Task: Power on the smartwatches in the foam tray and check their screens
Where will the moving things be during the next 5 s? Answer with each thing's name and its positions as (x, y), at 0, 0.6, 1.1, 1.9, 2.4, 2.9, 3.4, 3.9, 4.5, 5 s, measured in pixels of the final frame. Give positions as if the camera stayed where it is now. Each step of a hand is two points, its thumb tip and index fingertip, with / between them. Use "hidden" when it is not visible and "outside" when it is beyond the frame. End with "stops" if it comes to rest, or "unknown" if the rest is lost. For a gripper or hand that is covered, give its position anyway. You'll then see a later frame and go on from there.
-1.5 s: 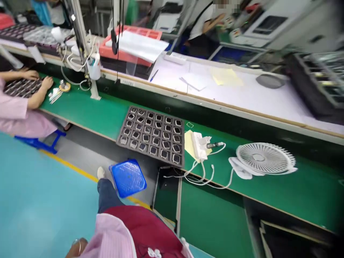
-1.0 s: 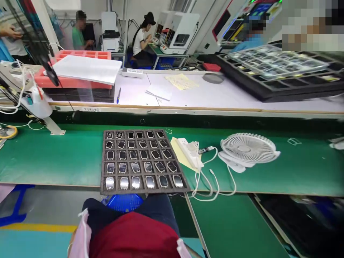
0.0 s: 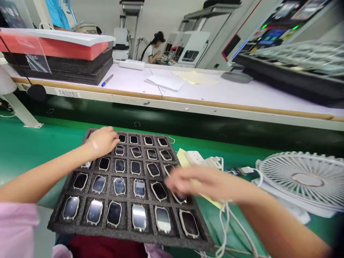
silver square smartwatch: (122, 138) (122, 133) (119, 136) (115, 143) (115, 143) (121, 139) (117, 144) stops
silver square smartwatch: (134, 139) (138, 136) (140, 137) (127, 145) (128, 145) (132, 144) (129, 144) (129, 145) (129, 146) (129, 148)
left hand: (115, 142)/(113, 144) (125, 139)/(124, 136) (126, 140)/(124, 135) (119, 145)/(118, 136) (120, 145)/(120, 134) (124, 143)/(122, 134) (121, 147)/(120, 141) (121, 149)/(121, 143) (119, 147)/(120, 140) (121, 146)/(120, 139)
right hand: (167, 180)/(167, 186) (137, 140)/(141, 138) (140, 130)/(139, 132) (128, 146)/(124, 138) (131, 145)/(126, 138) (133, 145)/(128, 137) (131, 146)/(129, 137) (130, 148)/(129, 138) stops

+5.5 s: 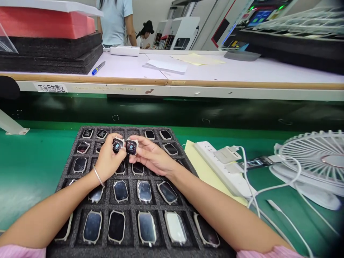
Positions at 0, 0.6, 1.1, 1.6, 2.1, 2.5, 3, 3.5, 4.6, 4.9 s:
left hand: (123, 148)/(122, 138) (123, 148)/(121, 138) (124, 147)/(121, 138) (124, 147)/(122, 136) (124, 148)/(122, 136) (124, 147)/(123, 136) (127, 142)/(121, 134) (126, 142)/(123, 132) (128, 147)/(124, 138) (126, 149)/(125, 138)

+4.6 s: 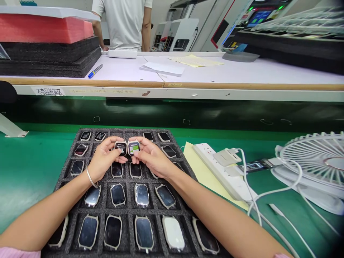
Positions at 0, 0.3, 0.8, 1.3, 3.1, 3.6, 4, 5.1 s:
silver square smartwatch: (121, 148) (121, 148) (123, 150) (123, 151) (115, 143) (121, 140) stops
silver square smartwatch: (134, 148) (134, 148) (136, 149) (136, 149) (188, 194) (137, 141) stops
left hand: (124, 150)/(121, 141) (123, 153)/(122, 141) (123, 147)/(125, 143) (125, 150)/(125, 143) (130, 158)/(125, 124) (124, 141)/(122, 130) (123, 141)/(121, 130) (127, 150)/(123, 131)
right hand: (133, 154)/(129, 141) (133, 155)/(129, 141) (134, 146)/(131, 142) (132, 151)/(130, 142) (169, 179)/(164, 145) (140, 139)/(135, 133) (139, 141)/(134, 135) (138, 149)/(135, 133)

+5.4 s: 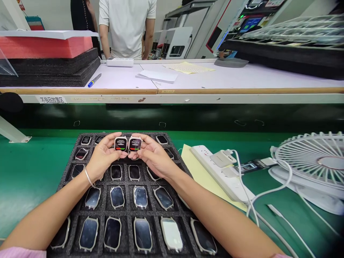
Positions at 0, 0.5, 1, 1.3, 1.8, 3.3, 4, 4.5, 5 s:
silver square smartwatch: (120, 144) (119, 143) (120, 144) (120, 144) (123, 146) (122, 63) outside (121, 72) (118, 145)
silver square smartwatch: (135, 144) (135, 144) (135, 144) (135, 144) (137, 145) (155, 59) outside (165, 65) (134, 144)
left hand: (125, 152)/(121, 134) (126, 151)/(120, 135) (126, 152)/(120, 135) (126, 152)/(120, 137) (125, 151)/(123, 137) (132, 79)/(122, 37) (132, 15)/outside (140, 94)/(125, 45) (126, 149)/(120, 136)
right hand: (136, 153)/(133, 136) (137, 154)/(133, 136) (136, 154)/(133, 136) (134, 152)/(132, 136) (134, 151)/(134, 136) (162, 35)/(152, 33) unknown

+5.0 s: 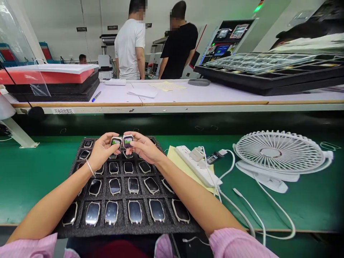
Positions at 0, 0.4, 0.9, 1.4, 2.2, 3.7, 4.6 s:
left hand: (122, 145)/(118, 136) (123, 147)/(120, 138) (122, 149)/(119, 139) (118, 152)/(116, 144) (111, 147)/(113, 143) (117, 147)/(114, 139) (145, 144)/(140, 141)
right hand: (129, 143)/(124, 135) (130, 146)/(126, 137) (130, 150)/(127, 139) (129, 150)/(127, 140) (132, 151)/(130, 141) (129, 146)/(128, 137) (148, 141)/(151, 141)

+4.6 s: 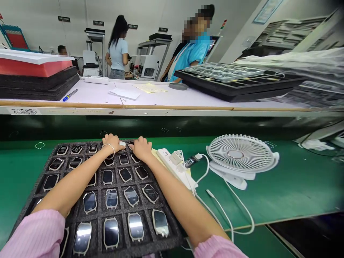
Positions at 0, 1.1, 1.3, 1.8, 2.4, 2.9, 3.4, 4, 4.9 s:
silver square smartwatch: (121, 144) (89, 164) stops
silver square smartwatch: (131, 145) (90, 165) stops
left hand: (126, 148)/(121, 146) (92, 168)/(93, 159) (93, 166)/(92, 156) (93, 165)/(92, 157) (93, 167)/(93, 159) (93, 166)/(93, 158) (92, 166)/(92, 159) (93, 166)/(93, 158) (94, 164)/(93, 157)
right hand: (130, 145)/(133, 145) (97, 168)/(95, 158) (98, 169)/(95, 159) stops

